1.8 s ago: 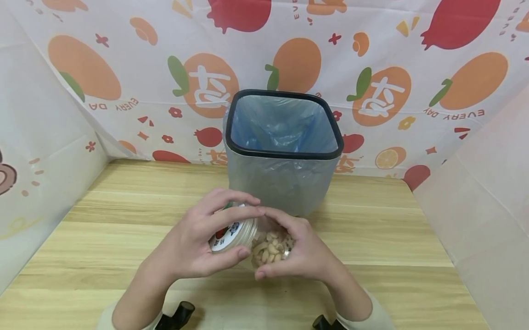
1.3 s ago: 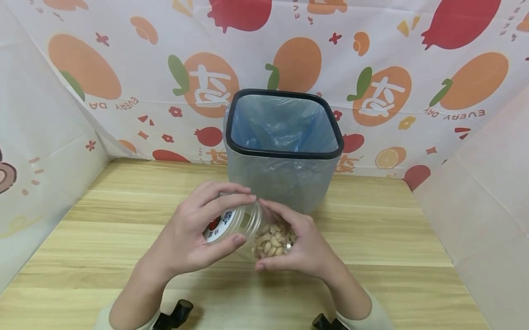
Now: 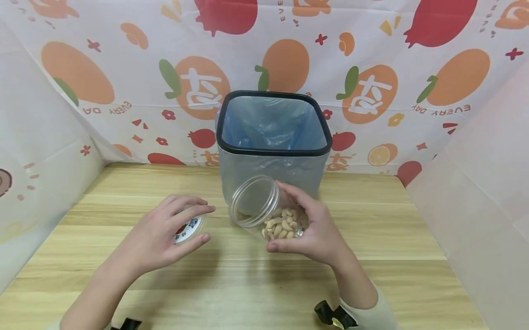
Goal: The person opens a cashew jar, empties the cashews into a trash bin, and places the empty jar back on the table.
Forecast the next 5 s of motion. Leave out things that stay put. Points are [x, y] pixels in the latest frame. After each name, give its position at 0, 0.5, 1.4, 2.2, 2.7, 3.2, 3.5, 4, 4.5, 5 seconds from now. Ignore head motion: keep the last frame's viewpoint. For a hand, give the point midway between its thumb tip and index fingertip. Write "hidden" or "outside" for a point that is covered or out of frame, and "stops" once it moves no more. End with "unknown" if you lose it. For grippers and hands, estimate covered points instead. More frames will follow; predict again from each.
round jar lid with white label: [186, 226] [178, 228] [177, 227] [176, 229] [176, 230] [176, 231] [176, 233] [170, 233] stops
left hand: [196, 226] [187, 228] [182, 230] [179, 234] [179, 236] [179, 238] [178, 238] [183, 229] [193, 181] [212, 156]

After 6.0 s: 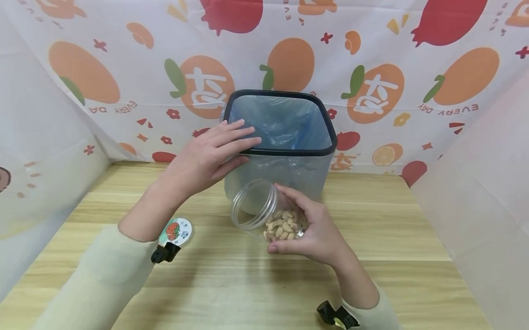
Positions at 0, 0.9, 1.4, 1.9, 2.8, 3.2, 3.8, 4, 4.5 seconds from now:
clear plastic jar: [269, 214] [278, 208] [300, 190] [324, 155] [341, 116] [342, 111] [334, 108] [332, 110] [328, 112]
cashews: [284, 226] [291, 223] [312, 206] [338, 175] [354, 138] [356, 129] [351, 120] [347, 120] [338, 121]
right hand: [258, 219] [266, 213] [287, 194] [312, 162] [327, 119] [331, 113] [320, 109] [317, 110] [312, 113]

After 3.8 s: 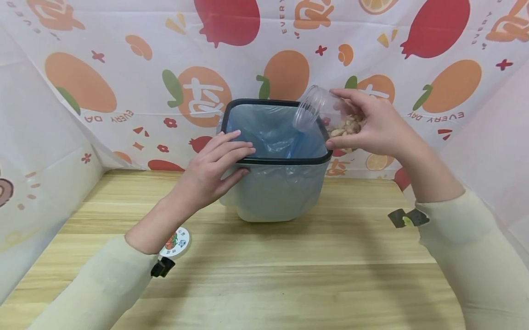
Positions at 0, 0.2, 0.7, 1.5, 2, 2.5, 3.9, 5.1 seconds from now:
clear plastic jar: [330, 118] [327, 120] [324, 122] [324, 123] [323, 124] [322, 123] [319, 122] [314, 118]
cashews: [345, 129] [342, 129] [334, 130] [327, 135] [326, 134] [326, 133] [323, 131] [307, 133]
right hand: [316, 118] [313, 119] [309, 122] [308, 123] [310, 123] [310, 124] [305, 123] [302, 118]

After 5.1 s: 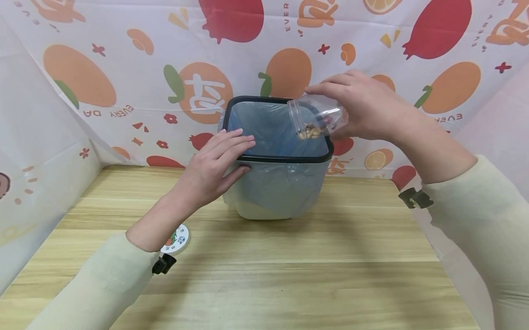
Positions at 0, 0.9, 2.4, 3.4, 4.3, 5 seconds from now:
clear plastic jar: [317, 116] [311, 114] [303, 112] [317, 108] [350, 115] [376, 155]
right hand: [305, 116] [300, 113] [291, 108] [303, 110] [338, 118] [362, 152]

